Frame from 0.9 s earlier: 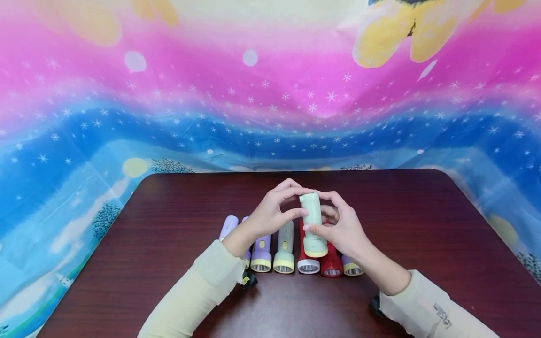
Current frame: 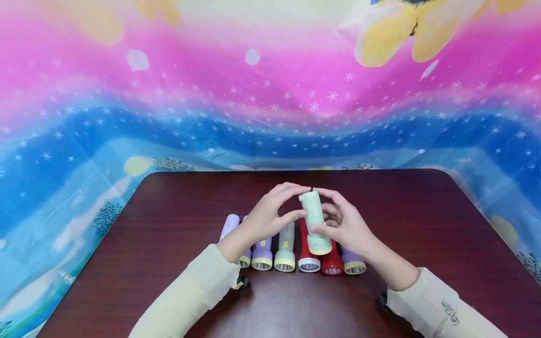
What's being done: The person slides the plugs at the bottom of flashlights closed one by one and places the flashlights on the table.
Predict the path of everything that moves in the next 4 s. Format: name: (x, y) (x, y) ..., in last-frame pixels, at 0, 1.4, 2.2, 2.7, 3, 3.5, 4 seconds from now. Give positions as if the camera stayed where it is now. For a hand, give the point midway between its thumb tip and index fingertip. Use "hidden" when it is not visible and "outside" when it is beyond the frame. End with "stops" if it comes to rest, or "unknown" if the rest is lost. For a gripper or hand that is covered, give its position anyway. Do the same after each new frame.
pale green flashlight with yellow rim: (315, 223) (343, 223) (372, 227) (377, 236) (375, 239) (372, 243) (370, 245)
left hand: (311, 203) (277, 230) (281, 239) unknown
right hand: (314, 209) (343, 210) (372, 211) (373, 221) (370, 226) (366, 230) (363, 232)

